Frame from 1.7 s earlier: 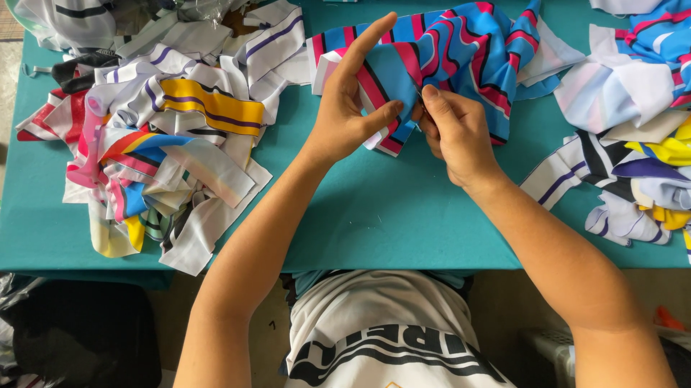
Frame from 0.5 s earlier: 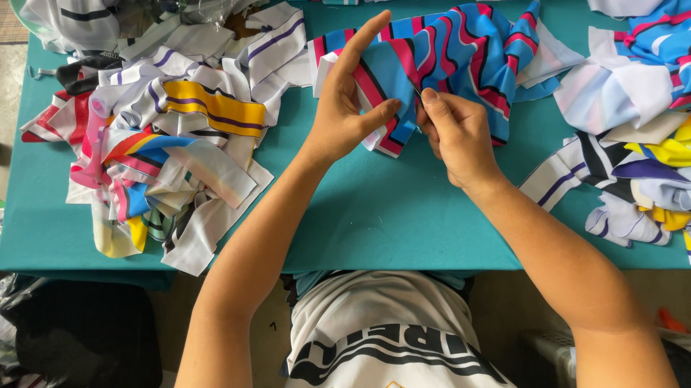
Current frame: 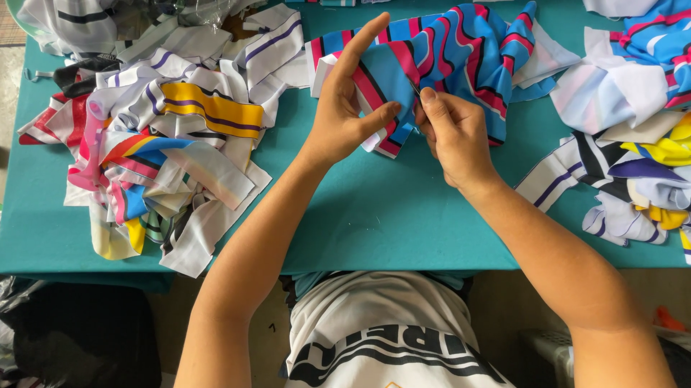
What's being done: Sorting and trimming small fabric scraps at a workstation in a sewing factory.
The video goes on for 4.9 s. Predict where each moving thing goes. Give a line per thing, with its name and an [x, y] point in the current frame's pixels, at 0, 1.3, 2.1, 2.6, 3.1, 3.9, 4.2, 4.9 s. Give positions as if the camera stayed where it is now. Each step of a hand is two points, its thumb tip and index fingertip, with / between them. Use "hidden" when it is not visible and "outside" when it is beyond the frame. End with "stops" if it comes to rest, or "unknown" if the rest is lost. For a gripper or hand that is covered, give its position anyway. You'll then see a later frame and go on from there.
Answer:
left hand: [400, 102]/[381, 25] [405, 105]/[385, 27] [410, 111]/[392, 33] [411, 114]/[395, 34] [413, 119]/[399, 35] [413, 124]/[403, 35] [412, 130]/[407, 37] [415, 134]/[410, 40]
right hand: [427, 91]/[422, 126] [427, 90]/[423, 126] [429, 89]/[430, 126] [429, 88]/[430, 126] [430, 89]/[437, 127] stops

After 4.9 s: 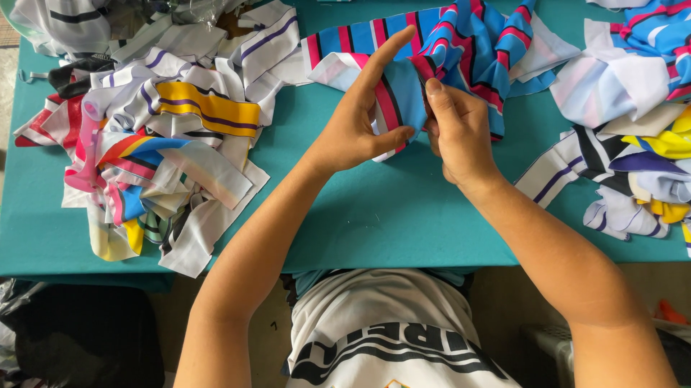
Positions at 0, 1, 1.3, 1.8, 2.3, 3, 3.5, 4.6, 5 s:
blue fabric with pink and black stripes: [437, 65] [421, 70] [477, 42] [462, 66] [446, 62] [455, 64] [459, 62] stops
small green thread snips: [425, 99] [495, 59] [503, 53] [518, 42] [537, 29] [411, 100] [421, 109] [405, 113] [404, 110]
left hand: [414, 130]/[408, 34] [325, 60]/[318, 20] [340, 48]/outside [356, 58]/[363, 22] [386, 81]/[372, 30] [381, 71]/[358, 23] [388, 75]/[365, 15] [390, 76]/[364, 26] [382, 69]/[362, 23]
right hand: [432, 83]/[441, 122] [482, 63]/[489, 55] [655, 7]/outside [557, 13]/[562, 21] [533, 19]/[527, 6] [415, 93]/[397, 110] [419, 82]/[418, 120] [402, 76]/[389, 105] [398, 81]/[402, 108]

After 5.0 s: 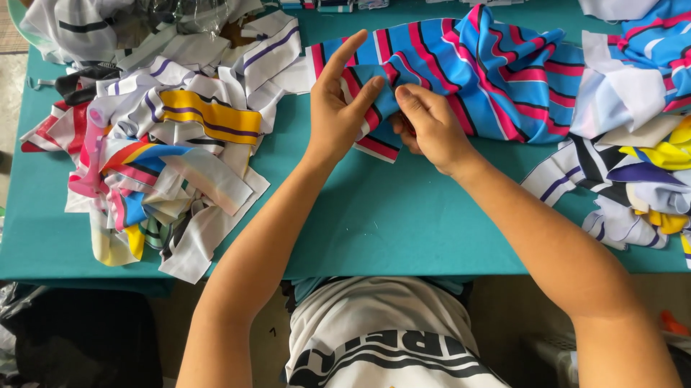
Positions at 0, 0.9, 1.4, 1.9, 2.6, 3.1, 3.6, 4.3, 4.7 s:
small green thread snips: [404, 119] [418, 123] stops
left hand: [382, 78]/[363, 34] [397, 93]/[375, 34] [387, 92]/[364, 26] [390, 93]/[367, 27] [395, 94]/[372, 28] [396, 96]/[373, 28] [401, 101]/[378, 30] [399, 100]/[376, 30] [403, 105]/[380, 31]
right hand: [399, 90]/[402, 117] [409, 84]/[402, 104] [417, 98]/[398, 100] [412, 95]/[408, 109] [413, 95]/[410, 108] [413, 93]/[412, 109] stops

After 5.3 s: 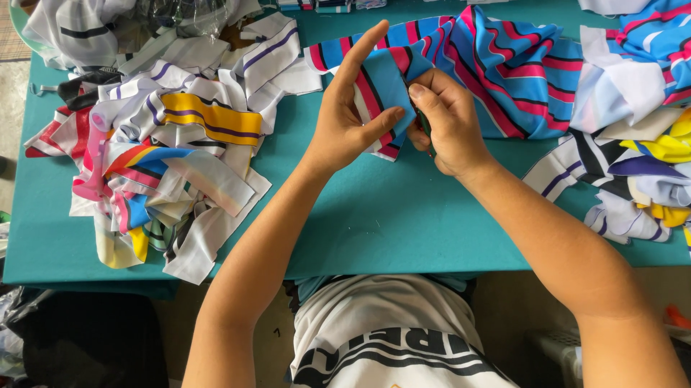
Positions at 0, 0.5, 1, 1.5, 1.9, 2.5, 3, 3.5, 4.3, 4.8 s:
left hand: [404, 108]/[381, 30] [405, 111]/[382, 32] [407, 112]/[383, 32] [407, 113]/[382, 30] [408, 115]/[383, 30] [411, 121]/[390, 35] [411, 125]/[392, 34] [410, 128]/[395, 36] [406, 134]/[400, 39] [406, 137]/[401, 40]

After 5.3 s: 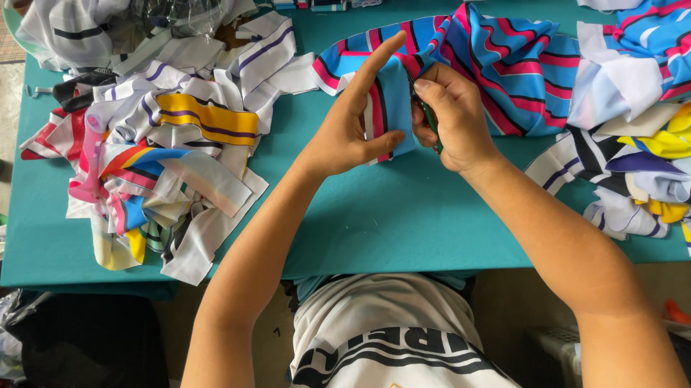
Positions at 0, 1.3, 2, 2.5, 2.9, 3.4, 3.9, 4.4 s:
blue fabric with pink and black stripes: [464, 63] [471, 51] [452, 56] [435, 58] [434, 51] [450, 56] [435, 57] [446, 51]
small green thread snips: [428, 112] [622, 14] [576, 1] [477, 60] [448, 82] [419, 116] [584, 23] [423, 82]
left hand: [402, 136]/[399, 37] [339, 62]/[322, 3] [343, 63]/[322, 23] [375, 96]/[334, 86] [350, 76]/[342, 79] [370, 92]/[342, 89] [356, 87]/[338, 94] [354, 68]/[345, 52]
right hand: [418, 84]/[421, 102] [616, 2]/[615, 11] outside [451, 63]/[464, 49] [437, 84]/[439, 70] [403, 129]/[407, 127] [549, 35]/outside [414, 100]/[409, 104]

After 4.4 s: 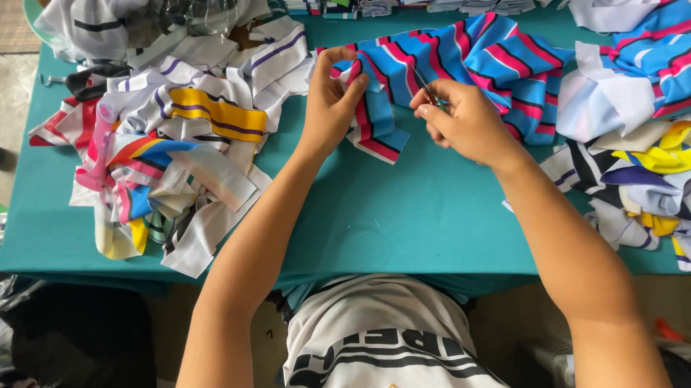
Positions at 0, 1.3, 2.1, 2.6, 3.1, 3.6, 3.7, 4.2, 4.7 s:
blue fabric with pink and black stripes: [453, 65] [459, 74] [460, 73] [461, 72] [462, 73] [464, 72] stops
small green thread snips: [430, 93] [413, 113] [418, 108] [420, 107] [424, 106] [426, 105] [425, 104] [427, 103] [430, 98]
left hand: [365, 76]/[357, 60] [379, 87]/[381, 53] [398, 101]/[380, 50] [404, 103]/[382, 49] [409, 108]/[389, 53] [413, 112]/[394, 55] [413, 112]/[394, 54] [414, 114]/[397, 56] [418, 119]/[405, 60]
right hand: [421, 109]/[416, 113] [419, 88]/[389, 119] [421, 84]/[423, 119] [424, 82]/[429, 120] [428, 80]/[432, 119] [433, 78]/[437, 119] [432, 79]/[436, 120] [432, 77]/[434, 115] [437, 76]/[436, 116]

